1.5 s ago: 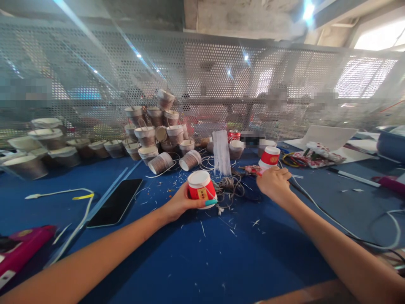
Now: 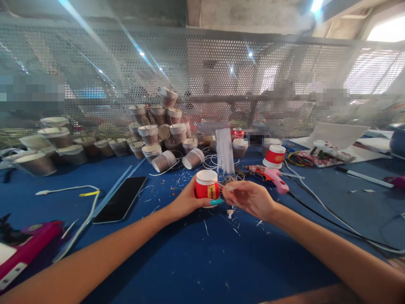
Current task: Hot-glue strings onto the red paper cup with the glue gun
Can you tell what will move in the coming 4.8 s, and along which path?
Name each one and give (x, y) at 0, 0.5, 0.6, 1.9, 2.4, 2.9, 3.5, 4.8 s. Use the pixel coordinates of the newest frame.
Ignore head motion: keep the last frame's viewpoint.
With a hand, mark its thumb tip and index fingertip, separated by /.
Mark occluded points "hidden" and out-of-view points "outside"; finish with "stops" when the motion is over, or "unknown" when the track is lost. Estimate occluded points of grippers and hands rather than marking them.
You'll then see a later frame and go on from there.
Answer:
red paper cup: (208, 187) (209, 188) (209, 188) (213, 195) (214, 196) (214, 197) (212, 195) (211, 193)
left hand: (216, 203)/(211, 179) (215, 205)/(213, 181) (215, 206)/(214, 181) (216, 215)/(218, 181) (217, 218)/(219, 184) (217, 220)/(220, 184) (214, 210)/(217, 183) (216, 214)/(216, 181)
right hand: (235, 186)/(238, 199) (231, 175)/(239, 191) (230, 175)/(238, 191) (227, 178)/(231, 192) (225, 179)/(230, 192) (224, 180)/(229, 193) (234, 171)/(231, 190) (227, 181)/(232, 189)

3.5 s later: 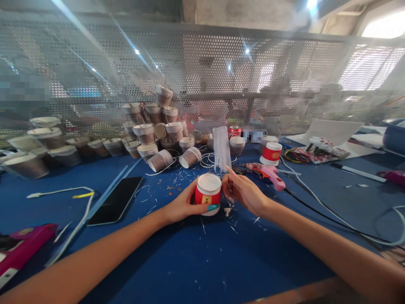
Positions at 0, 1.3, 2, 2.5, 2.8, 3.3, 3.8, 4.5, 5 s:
red paper cup: (208, 194) (208, 192) (204, 187) (199, 185) stops
pink hot glue gun: (268, 172) (268, 172) (268, 172) (261, 169) (261, 168) (242, 163) (240, 162) (236, 164) (237, 164)
left hand: (211, 209)/(213, 181) (212, 213)/(213, 179) (207, 199)/(208, 177) (210, 203)/(208, 179) (207, 197)/(206, 174) (205, 197)/(205, 175) (205, 193)/(202, 173) stops
right hand: (229, 169)/(227, 188) (223, 179)/(228, 188) (231, 171)/(232, 179) (255, 172)/(273, 164) (254, 169)/(260, 170) (233, 165)/(246, 172) (234, 173)/(248, 171) (233, 176)/(246, 172) (234, 176)/(246, 172)

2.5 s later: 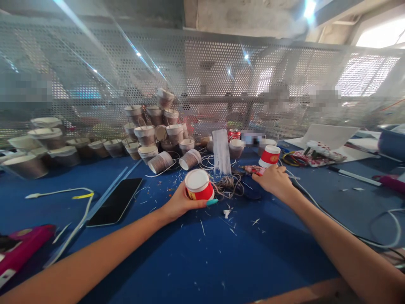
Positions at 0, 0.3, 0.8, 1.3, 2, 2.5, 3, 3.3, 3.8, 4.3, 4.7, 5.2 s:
pink hot glue gun: (259, 171) (260, 171) (241, 165) (239, 164) (236, 167) (236, 166) (236, 166) (236, 166) (236, 166) (238, 165) (240, 164) (234, 167)
left hand: (210, 204)/(208, 181) (207, 199)/(206, 176) (205, 199)/(205, 176) (205, 194)/(202, 175) (204, 194)/(203, 174) (204, 194)/(202, 175) (205, 194)/(201, 174) (206, 195)/(202, 174) (205, 194)/(201, 175) (205, 193)/(201, 174) (204, 193)/(202, 175) (204, 195)/(204, 174)
right hand: (254, 175)/(272, 167) (253, 171)/(259, 173) (233, 167)/(245, 174) (233, 175)/(247, 173) (232, 178)/(246, 175) (233, 178)/(245, 174) (234, 177)/(246, 174) (234, 178)/(245, 174) (234, 178)/(245, 174) (236, 177)/(247, 174) (235, 176)/(248, 173) (230, 179)/(244, 175)

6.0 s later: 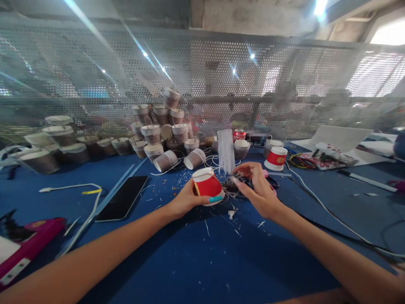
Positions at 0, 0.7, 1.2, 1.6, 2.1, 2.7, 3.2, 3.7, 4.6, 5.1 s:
red paper cup: (208, 186) (212, 190) (214, 191) (214, 193) (215, 194) (212, 190) (211, 187) (209, 187) (212, 188) (212, 188)
left hand: (214, 200)/(212, 176) (217, 208)/(215, 180) (217, 212)/(217, 181) (217, 214)/(218, 180) (217, 216)/(220, 181) (216, 205)/(216, 183) (216, 202)/(213, 179) (216, 202)/(206, 173) (228, 204)/(215, 210) (225, 204)/(213, 216)
right hand: (236, 181)/(238, 171) (240, 186)/(235, 195) (232, 179)/(240, 188) (229, 180)/(237, 188) (229, 181)/(236, 189) (259, 164)/(257, 166) (251, 166)/(249, 169) (244, 167)/(246, 162) (230, 204)/(233, 177) (228, 213)/(221, 202)

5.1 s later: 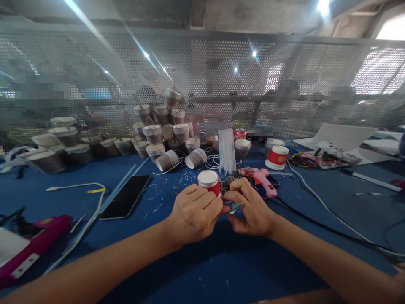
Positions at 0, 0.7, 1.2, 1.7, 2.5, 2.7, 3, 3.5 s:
left hand: (224, 203)/(212, 214) (191, 158)/(183, 143) (212, 204)/(218, 177) (211, 205)/(219, 181) (209, 211)/(209, 186) (209, 211)/(210, 185) (208, 211)/(214, 182) (214, 195)/(189, 156)
right hand: (227, 211)/(221, 201) (235, 190)/(234, 175) (234, 195)/(232, 181) (233, 192)/(233, 180) (234, 190)/(234, 179) stops

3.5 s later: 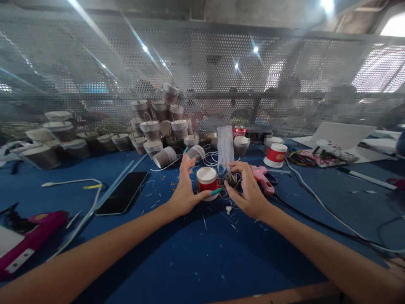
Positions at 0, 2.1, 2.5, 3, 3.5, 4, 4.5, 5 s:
red paper cup: (208, 183) (180, 166) (187, 168) (199, 180) stops
pink hot glue gun: (259, 175) (273, 147) (266, 150) (232, 165) stops
left hand: (211, 192)/(186, 152) (183, 166)/(186, 161) (188, 174)/(194, 164) (204, 189)/(207, 171) (204, 188)/(206, 172) (204, 188)/(208, 171) (203, 188)/(206, 171) (204, 190)/(205, 173)
right hand: (230, 185)/(230, 174) (265, 154)/(276, 151) (252, 158)/(265, 161) (230, 177)/(241, 178) (230, 177)/(240, 177) stops

